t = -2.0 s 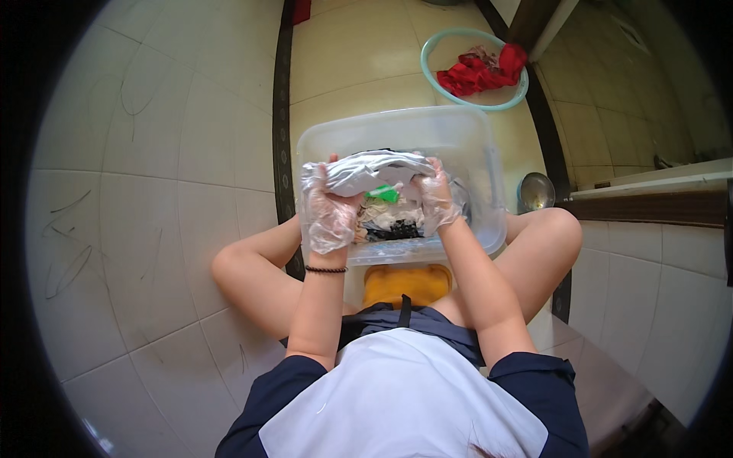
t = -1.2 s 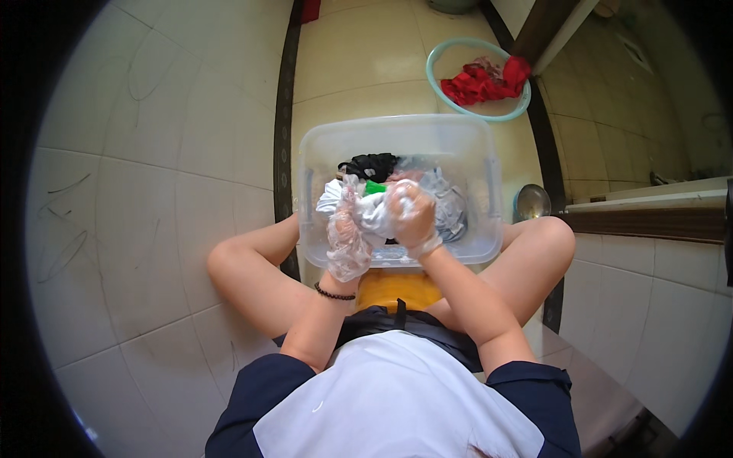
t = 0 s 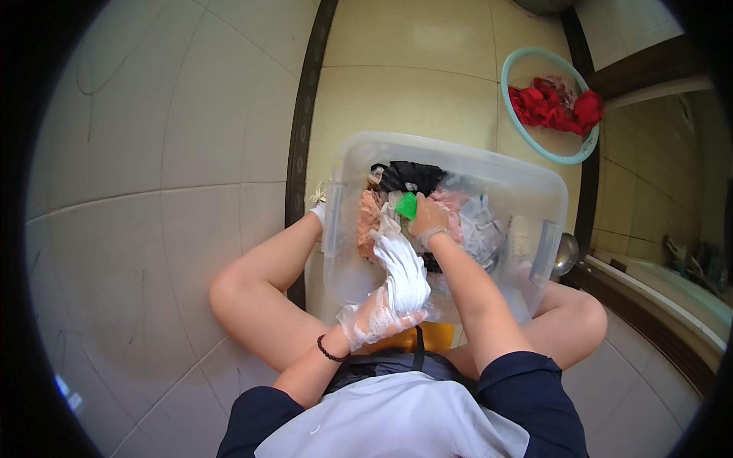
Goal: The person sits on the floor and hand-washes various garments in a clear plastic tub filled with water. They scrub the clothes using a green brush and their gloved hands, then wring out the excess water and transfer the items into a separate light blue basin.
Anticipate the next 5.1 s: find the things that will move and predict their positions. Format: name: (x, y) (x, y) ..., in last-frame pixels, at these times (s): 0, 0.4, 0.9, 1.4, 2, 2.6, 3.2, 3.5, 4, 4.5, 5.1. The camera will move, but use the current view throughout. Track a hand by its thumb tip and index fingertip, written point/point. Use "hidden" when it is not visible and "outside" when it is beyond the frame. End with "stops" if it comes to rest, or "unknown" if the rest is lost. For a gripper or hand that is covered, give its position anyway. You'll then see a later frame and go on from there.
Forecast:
white garment: (401, 273) (415, 303) (400, 270) (419, 277) (449, 289) (473, 289) (449, 279) (459, 291) (424, 277) (443, 308) (443, 287)
green brush: (407, 206) (385, 235) stops
left hand: (423, 316)/(421, 292) (419, 358)/(427, 331) (346, 271)/(372, 270) (382, 247)/(411, 243) (436, 313)/(447, 284) (460, 291)/(471, 277) (457, 294)/(455, 275) (468, 314)/(466, 275) (397, 286)/(413, 260) (449, 306)/(461, 281) (429, 276)/(444, 263)
right hand: (415, 220)/(420, 195) (413, 265)/(393, 244) (455, 269)/(436, 231) (398, 302)/(424, 291) (475, 251)/(477, 227) (495, 265)/(506, 248) (464, 248)/(463, 248) (461, 283)/(473, 253) (471, 254)/(475, 231) (402, 364)/(411, 352) (476, 247)/(446, 248)

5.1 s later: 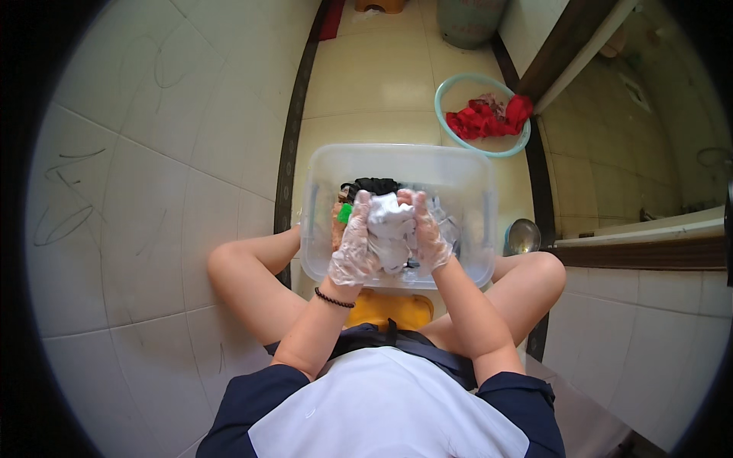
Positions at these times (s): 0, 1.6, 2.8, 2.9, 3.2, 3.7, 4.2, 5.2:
white garment: (391, 229) (392, 215) (382, 211) (376, 212) (389, 216) (409, 223) (427, 179) (415, 220)
left hand: (369, 204)/(383, 203) (373, 218)/(396, 208) (383, 206)/(388, 196) (386, 208)/(395, 196) (394, 219)/(395, 204) (406, 239)/(418, 221) (422, 174)/(426, 159) (406, 221)/(409, 215)
right hand: (412, 197)/(394, 208) (406, 202)/(393, 206) (387, 226)/(397, 205) (379, 233)/(390, 214) (408, 201)/(422, 192) (408, 232)/(405, 186) (424, 215)/(431, 198) (420, 212)/(429, 213)

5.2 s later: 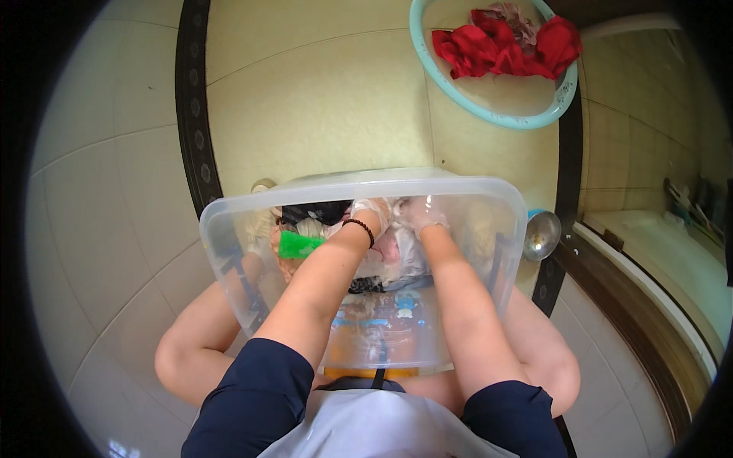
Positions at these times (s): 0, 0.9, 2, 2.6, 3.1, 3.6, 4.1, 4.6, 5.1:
white garment: (395, 210) (452, 283) (395, 196) (373, 242) (397, 196) (399, 194) (383, 255) (372, 252) (382, 188)
left hand: (382, 214)/(387, 198) (393, 234)/(392, 214) (398, 186)/(394, 178) (367, 228)/(394, 221) (370, 201)/(359, 186) (385, 198)/(386, 185) (372, 222)/(392, 224) (361, 237)/(367, 229) (370, 219)/(368, 195)
right hand: (402, 203)/(414, 194) (462, 414)/(501, 382) (417, 185)/(425, 176) (354, 271)/(367, 262) (428, 196)/(449, 182) (412, 200)/(417, 193) (342, 302)/(343, 298) (400, 238)/(406, 241) (393, 208)/(418, 178)

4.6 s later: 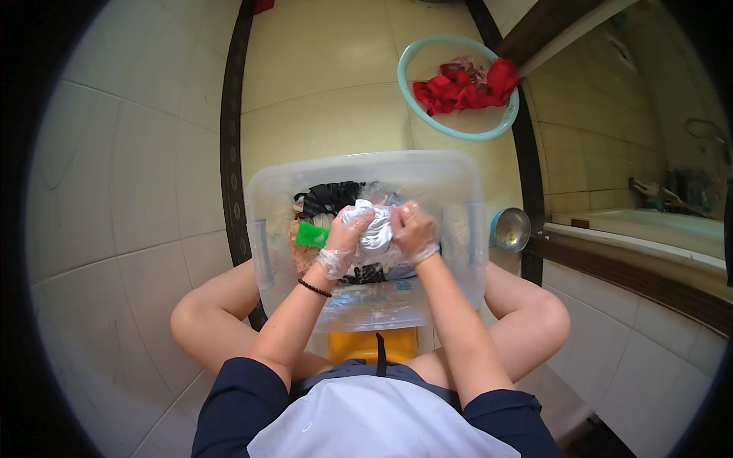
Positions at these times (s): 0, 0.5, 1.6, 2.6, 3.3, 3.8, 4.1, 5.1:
white garment: (373, 224) (376, 206) (405, 202) (389, 209) (366, 212) (389, 195) (382, 198) (347, 198)
left hand: (365, 211)/(369, 209) (367, 226)/(365, 206) (407, 239)/(402, 217) (379, 216)/(351, 204) (320, 209)/(362, 206) (390, 219)/(362, 189) (382, 225)/(350, 194) (345, 258)/(351, 226)
right hand: (394, 211)/(398, 215) (386, 217)/(404, 193) (374, 266)/(374, 227) (372, 257)/(361, 245) (372, 298)/(353, 299) (349, 264)/(360, 242) (353, 260)/(374, 233) (377, 278)/(399, 208)

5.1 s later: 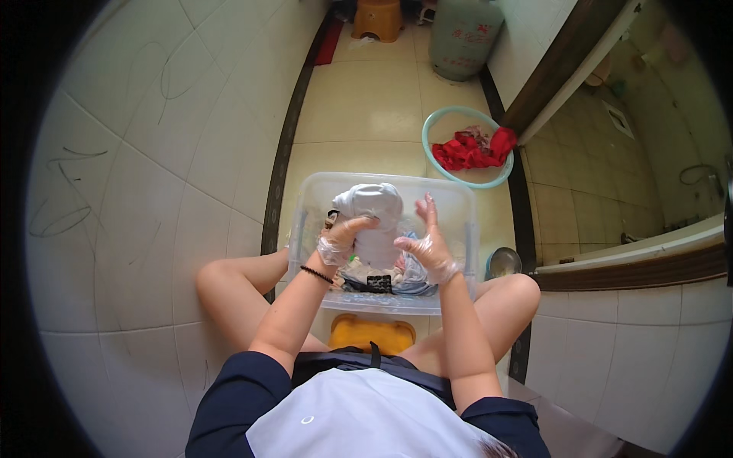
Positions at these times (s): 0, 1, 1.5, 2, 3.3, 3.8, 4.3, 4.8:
white garment: (373, 215) (394, 229) (395, 238) (407, 240) (470, 149) stops
light blue garment: (412, 276) (412, 276) (412, 276) (412, 276) (412, 276) (412, 253) (419, 268) (395, 268)
left hand: (376, 222)/(382, 207) (368, 202)/(399, 214) (422, 218)/(419, 209) (405, 241)/(398, 226) (373, 271)/(368, 276) (368, 279)/(364, 285) (367, 271)/(364, 278) (368, 264)/(367, 274)
right hand: (395, 242)/(416, 204) (391, 248)/(369, 247) (377, 261)/(371, 249) (366, 264)/(377, 251) (425, 232)/(426, 236) (414, 262)/(435, 260) (431, 276)/(434, 276) (415, 270)/(413, 269)

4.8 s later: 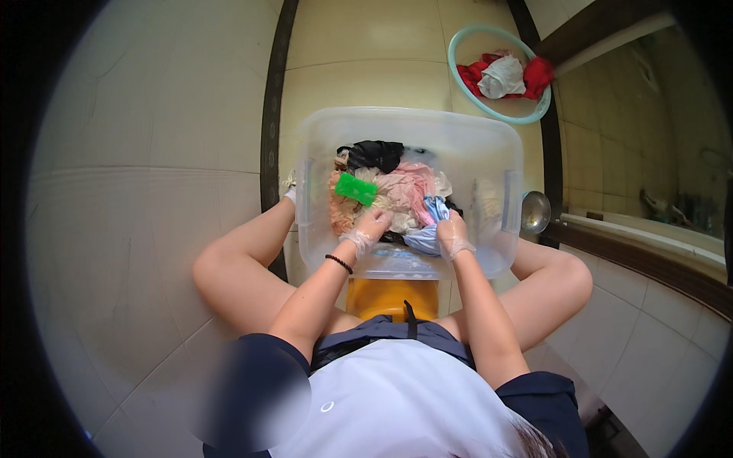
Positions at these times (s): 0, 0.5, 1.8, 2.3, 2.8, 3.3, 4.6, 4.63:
pink garment: (411, 188) (411, 188) (409, 187) (437, 152) (482, 139) (447, 170) (430, 195) (430, 197)
left hand: (391, 213)/(390, 223) (407, 228)/(402, 204) (388, 237)/(382, 235) (395, 235)/(388, 233) (393, 220)/(385, 216) (396, 227)/(388, 227) (425, 184)/(428, 176) (426, 189)/(429, 181)
right hand: (444, 220)/(441, 217) (458, 214)/(449, 204) (407, 208)/(416, 191) (467, 145)/(478, 155) (538, 152)/(548, 164) (460, 174)/(467, 159) (436, 181)/(439, 177) (436, 180)/(440, 178)

